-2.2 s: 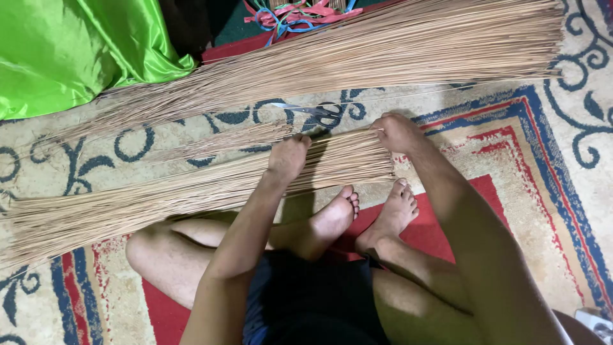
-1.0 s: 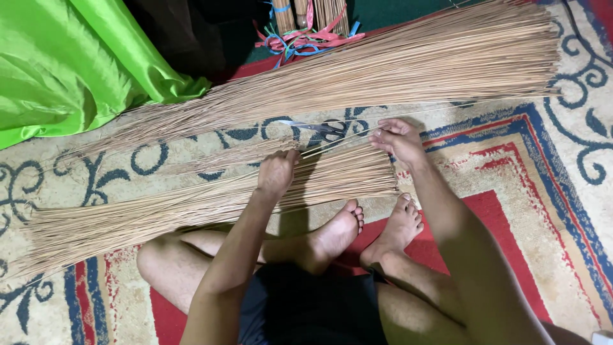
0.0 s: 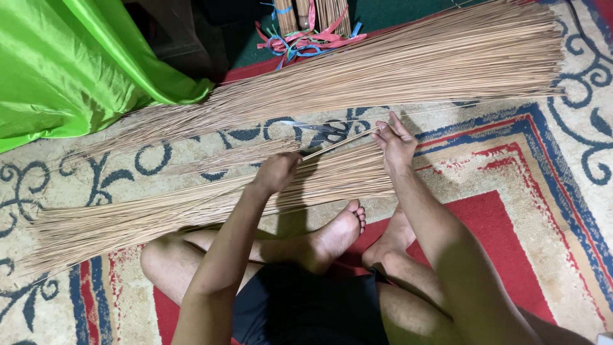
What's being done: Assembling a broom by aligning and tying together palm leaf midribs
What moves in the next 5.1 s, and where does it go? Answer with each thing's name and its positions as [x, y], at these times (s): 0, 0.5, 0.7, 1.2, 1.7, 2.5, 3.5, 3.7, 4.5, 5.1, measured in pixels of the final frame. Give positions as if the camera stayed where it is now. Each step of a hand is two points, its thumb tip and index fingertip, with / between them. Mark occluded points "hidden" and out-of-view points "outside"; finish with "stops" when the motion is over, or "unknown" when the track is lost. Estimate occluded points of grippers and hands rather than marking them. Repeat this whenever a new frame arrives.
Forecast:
small bunch of palm midribs: [268, 172] [259, 178] [257, 176] [242, 180] [213, 177] [244, 181] [296, 180] [318, 170] [374, 165] [393, 174]
left hand: [297, 164]/[298, 166] [303, 165]/[307, 169] [303, 164]/[305, 169] [310, 177]/[307, 180] [272, 179]/[279, 175] [279, 183]/[287, 181] [291, 187]/[296, 186] [274, 187]/[279, 183] [275, 184]/[280, 181] [281, 185]/[282, 183]
right hand: [382, 125]/[393, 113] [385, 126]/[396, 115] [385, 127]/[397, 116] [321, 174]/[319, 170] [340, 172]/[338, 169] [319, 175]/[316, 172] [315, 186]/[309, 182] [337, 176]/[334, 174] [349, 173]/[343, 174] [305, 185]/[297, 186]

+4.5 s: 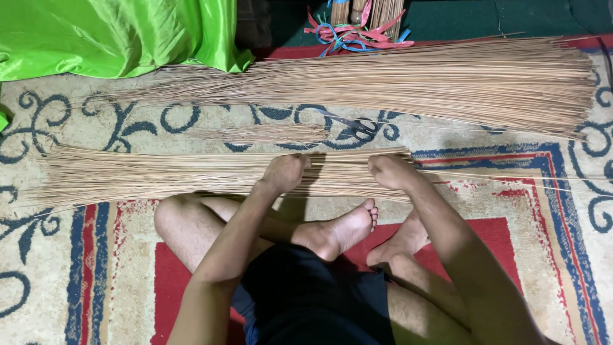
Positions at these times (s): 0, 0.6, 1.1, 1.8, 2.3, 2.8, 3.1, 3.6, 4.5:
black-handled scissors: [351, 124] [351, 124] [351, 124] [350, 123] [365, 133] [337, 137] [324, 137] [318, 135] [325, 126]
small bunch of palm midribs: [402, 170] [420, 182] [418, 180] [423, 173] [422, 177] [407, 192] [399, 197] [394, 200] [382, 209]
left hand: [301, 169]/[305, 167] [305, 171]/[306, 170] [293, 153]/[291, 148] [292, 154]/[294, 145] [299, 150]/[299, 141] [308, 156]/[303, 154] [313, 158]/[309, 154] stops
right hand: [375, 173]/[367, 173] [331, 175]/[323, 175] [332, 161]/[328, 167] [360, 135]/[365, 127] [377, 151]/[382, 134] [342, 150]/[356, 140] [328, 150]/[343, 138] [319, 142]/[335, 136] [335, 138]/[341, 127]

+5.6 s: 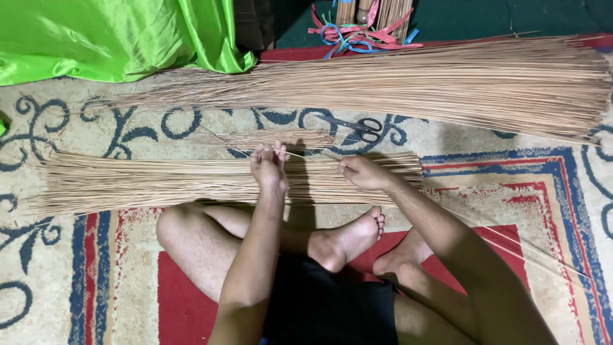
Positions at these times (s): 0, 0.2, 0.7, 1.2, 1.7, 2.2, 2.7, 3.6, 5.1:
small bunch of palm midribs: [412, 192] [394, 182] [414, 183] [380, 171] [358, 172] [319, 173] hidden hidden hidden
left hand: [266, 149]/[262, 147] [240, 149]/[234, 149] [321, 181]/[321, 172] [281, 174]/[283, 166] [290, 175]/[293, 172] [315, 184]/[320, 180] [269, 180]/[271, 177] [273, 176]/[269, 170] [282, 98]/[278, 94]
right hand: [342, 169]/[342, 175] [345, 169]/[345, 175] [333, 178]/[328, 177] [359, 177]/[354, 173] [357, 178]/[355, 177] [334, 184]/[334, 181] [359, 181]/[354, 172] [364, 182]/[357, 169] [310, 105]/[310, 96]

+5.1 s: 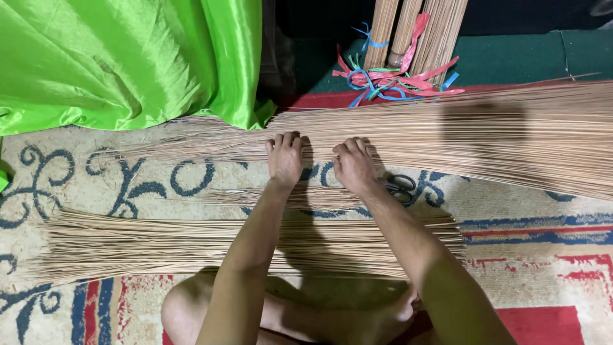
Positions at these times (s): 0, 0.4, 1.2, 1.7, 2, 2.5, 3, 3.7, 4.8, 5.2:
single long palm midrib: hidden hidden hidden hidden hidden [408, 139] [403, 186] [521, 207] hidden hidden
left hand: [302, 149]/[298, 145] [304, 148]/[300, 148] [308, 165]/[313, 164] [304, 148]/[311, 146] [305, 150]/[310, 145] [305, 144]/[310, 143] [309, 198]/[306, 197] [355, 235]/[358, 233] [315, 260]/[309, 258] [345, 259]/[340, 255]
right hand: [335, 162]/[335, 152] [332, 160]/[333, 151] [340, 180]/[334, 160] [356, 184]/[359, 157] [356, 185]/[358, 159] [356, 186]/[357, 162] [349, 197]/[350, 192] [375, 228]/[379, 228] [401, 263]/[396, 257] [392, 261]/[386, 256]

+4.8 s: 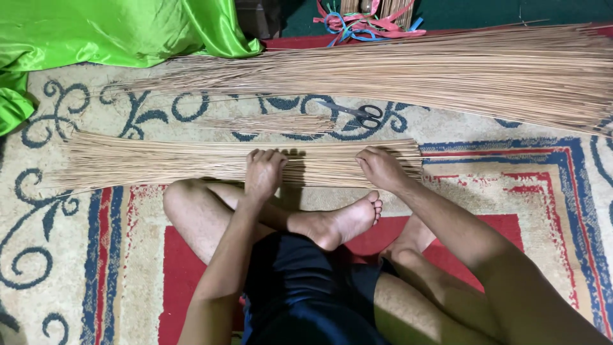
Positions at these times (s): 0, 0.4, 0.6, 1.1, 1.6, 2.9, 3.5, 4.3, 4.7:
small bunch of palm midribs: hidden hidden hidden hidden hidden [297, 146] [289, 141] [264, 136] [253, 135]
left hand: [289, 161]/[285, 161] [314, 160]/[311, 159] [280, 154]/[277, 153] [321, 153]/[323, 153] [334, 156]/[336, 156] [323, 145]/[324, 144] [320, 140]/[322, 139] [308, 138]/[312, 137] [330, 145]/[337, 145]
right hand: [360, 162]/[357, 159] [353, 162]/[349, 160] [382, 158]/[379, 154] [386, 158]/[380, 155] [407, 165]/[405, 161] [409, 134]/[413, 128] [408, 125]/[429, 111] [466, 113]/[429, 106] [376, 141]/[368, 131]

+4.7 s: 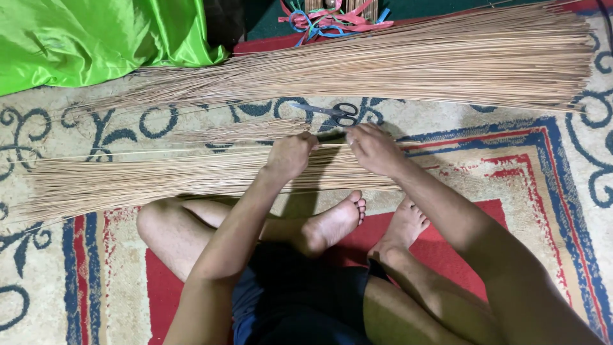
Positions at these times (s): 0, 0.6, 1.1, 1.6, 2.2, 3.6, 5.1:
small bunch of palm midribs: [225, 149] [241, 150] [270, 158] [311, 159] [338, 158] [401, 169] [403, 160]
left hand: [306, 151]/[313, 150] [289, 159]/[292, 159] [307, 165]/[306, 163] [304, 166]/[309, 162] [295, 167]/[300, 163] [293, 163]/[297, 162] [278, 145]/[280, 136]
right hand: [351, 142]/[343, 133] [362, 156]/[357, 154] [345, 165]/[338, 160] [329, 165]/[329, 162] [345, 166]/[342, 163] [314, 164]/[313, 167] [319, 135]/[322, 138]

